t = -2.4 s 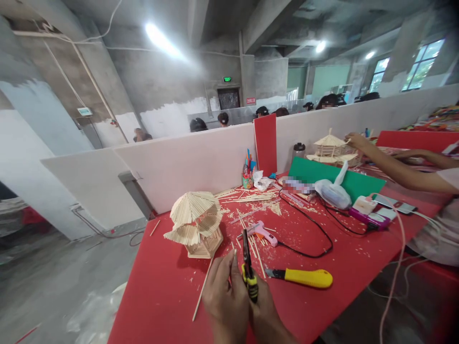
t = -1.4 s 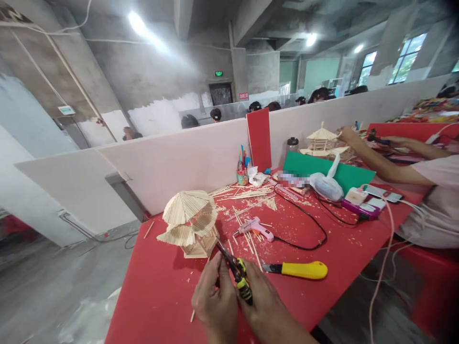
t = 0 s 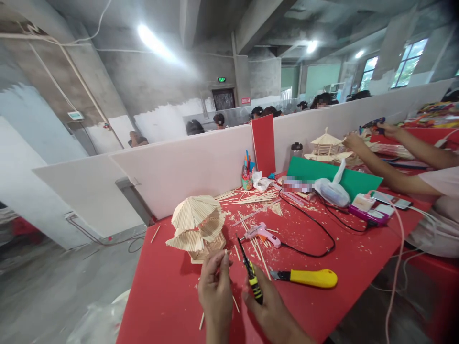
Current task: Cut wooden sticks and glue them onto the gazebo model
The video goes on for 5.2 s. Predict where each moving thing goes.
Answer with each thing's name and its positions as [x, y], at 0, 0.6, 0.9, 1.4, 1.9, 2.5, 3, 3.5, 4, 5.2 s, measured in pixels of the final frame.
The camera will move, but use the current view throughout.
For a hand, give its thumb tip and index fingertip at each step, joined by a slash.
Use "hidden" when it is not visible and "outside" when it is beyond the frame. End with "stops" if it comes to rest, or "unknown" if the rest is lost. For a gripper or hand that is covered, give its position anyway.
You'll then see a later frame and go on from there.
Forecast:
yellow and black cutting snips: [250, 271] [251, 265] [253, 260] [255, 241] [235, 247] [233, 248] [236, 251] [237, 251] [239, 252] [263, 229]
short wooden stick: [226, 252] [224, 249] [222, 251] [224, 229] [214, 228] [214, 226] [220, 228] [224, 228] [228, 231] [244, 212]
left hand: [229, 256]/[228, 256] [226, 250]/[225, 251] [224, 251]/[222, 254] [227, 231]/[225, 229] [218, 232]/[220, 232] [216, 234]/[220, 231] [223, 234]/[226, 229] [225, 234]/[229, 228] [228, 237]/[232, 231] [246, 213]/[245, 213]
right hand: [244, 292]/[244, 263] [246, 292]/[244, 271] [251, 288]/[249, 283] [255, 272]/[250, 239] [245, 274]/[241, 237] [241, 275]/[234, 244] [240, 280]/[233, 248] [240, 284]/[232, 255] [238, 286]/[234, 262] [254, 243]/[252, 236]

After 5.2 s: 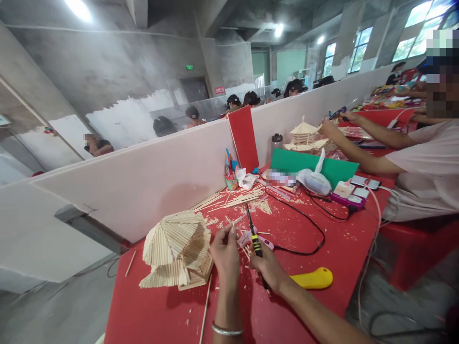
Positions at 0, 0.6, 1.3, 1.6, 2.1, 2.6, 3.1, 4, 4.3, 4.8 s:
yellow and black cutting snips: [256, 242] [254, 269] [242, 310] stops
yellow utility knife: [308, 279] [308, 279] [308, 279] [299, 285] [251, 258] [250, 263] [247, 265] [246, 266] [246, 266] [247, 262]
short wooden stick: [233, 225] [211, 258] [221, 266] [219, 270] [219, 270] [218, 270] [219, 271] [219, 271] [219, 272] [221, 274]
left hand: [235, 227]/[235, 226] [214, 262]/[212, 260] [224, 275]/[222, 264] [223, 277]/[221, 268] [222, 276]/[222, 270] [223, 274]/[221, 270] [223, 273]/[221, 266] [223, 276]/[221, 268] [223, 275]/[222, 269] [226, 279]/[224, 275]
right hand: [249, 259]/[245, 250] [271, 295]/[255, 261] [256, 308]/[245, 289] [302, 288]/[295, 276] [255, 265]/[244, 251] [251, 268]/[241, 254] [247, 272]/[238, 258] [247, 273]/[238, 260] [247, 272]/[238, 259] [250, 261]/[241, 247]

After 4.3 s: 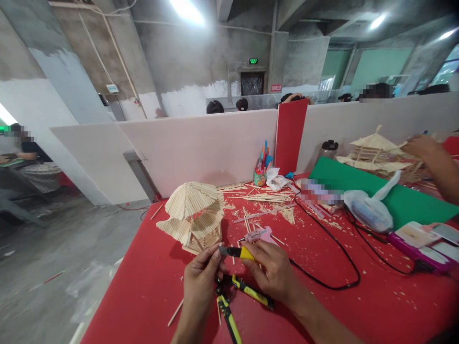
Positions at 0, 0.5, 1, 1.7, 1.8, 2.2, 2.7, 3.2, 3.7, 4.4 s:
yellow utility knife: [247, 253] [249, 250] [246, 256] [247, 256] [246, 258] [270, 233] [236, 270] [240, 268] [243, 262] [245, 259]
short wooden stick: [220, 247] [221, 248] [219, 249] [220, 254] [219, 254] [204, 270] [209, 269] [210, 270] [207, 266] [212, 264]
left hand: [223, 249]/[223, 246] [225, 253]/[223, 251] [224, 252]/[224, 250] [226, 255]/[225, 256] [226, 256]/[225, 256] [207, 272]/[209, 272] [214, 272]/[215, 269] [213, 274]/[218, 279] [211, 272]/[214, 271] [216, 268]/[216, 267]
right hand: [247, 260]/[242, 244] [253, 251]/[249, 235] [245, 263]/[241, 246] [249, 262]/[244, 243] [247, 264]/[242, 245] [272, 236]/[270, 221] [240, 277]/[233, 258] [242, 275]/[236, 260] [246, 270]/[239, 256] [247, 265]/[241, 250]

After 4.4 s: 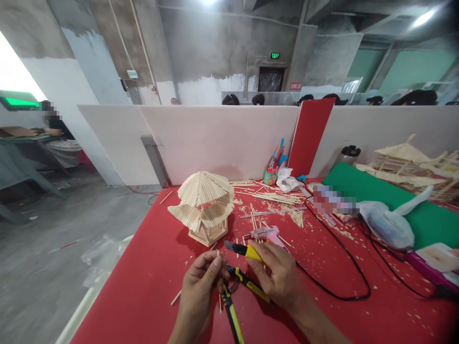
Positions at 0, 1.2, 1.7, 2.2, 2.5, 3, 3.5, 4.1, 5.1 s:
yellow utility knife: [253, 252] [248, 265] [246, 271] [251, 267] stops
short wooden stick: [218, 253] [209, 245] [206, 240] [209, 239] [207, 237] [201, 226] stops
left hand: [222, 257]/[222, 256] [211, 244]/[209, 249] [210, 240]/[202, 253] [209, 237]/[202, 249] [209, 235]/[201, 251] [205, 242]/[205, 236] [204, 243]/[204, 234] [203, 242]/[204, 233] [202, 243]/[202, 237]
right hand: [253, 259]/[248, 243] [247, 268]/[244, 262] [245, 268]/[242, 264] [218, 243]/[211, 237] [213, 243]/[207, 237] [209, 230]/[202, 223] [207, 229]/[203, 222] [207, 228]/[203, 224] [208, 228]/[204, 228]

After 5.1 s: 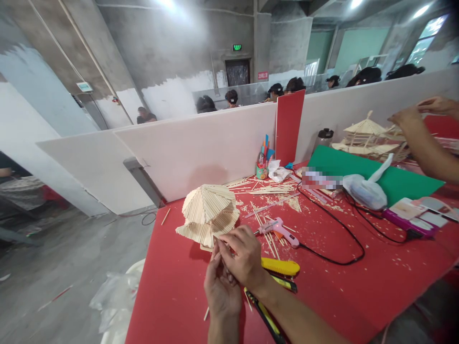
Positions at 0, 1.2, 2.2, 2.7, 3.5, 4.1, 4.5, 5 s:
yellow and black cutting snips: [257, 302] [257, 302] [265, 284] [268, 279] [255, 273] [249, 268] [248, 269] [250, 273]
short wooden stick: [215, 239] [237, 253] [228, 252] [233, 250] [229, 252] [229, 255] [230, 257] [234, 258]
left hand: [219, 254]/[217, 248] [241, 257]/[240, 253] [233, 259]/[229, 254] [240, 255]/[236, 254] [236, 257]/[233, 256] [236, 259]/[235, 258] [238, 261]/[237, 264] [242, 264]/[238, 261]
right hand: [222, 239]/[218, 240] [244, 257]/[238, 260] [280, 306]/[274, 288] [293, 336]/[259, 288] [268, 306]/[253, 258] [260, 295]/[253, 253] [262, 302]/[251, 257] [261, 308]/[248, 273]

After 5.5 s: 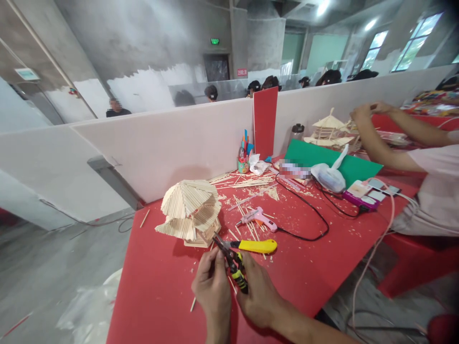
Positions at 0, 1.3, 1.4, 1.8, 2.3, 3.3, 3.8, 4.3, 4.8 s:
yellow and black cutting snips: [234, 262] [249, 261] [250, 261] [250, 255] [237, 278] [243, 281] stops
left hand: [223, 251]/[220, 249] [224, 246]/[225, 246] [223, 246]/[224, 245] [223, 248]/[221, 245] [220, 248]/[219, 243] [221, 249]/[221, 247] [224, 249]/[223, 251] [227, 248]/[227, 251] [214, 255]/[213, 251]

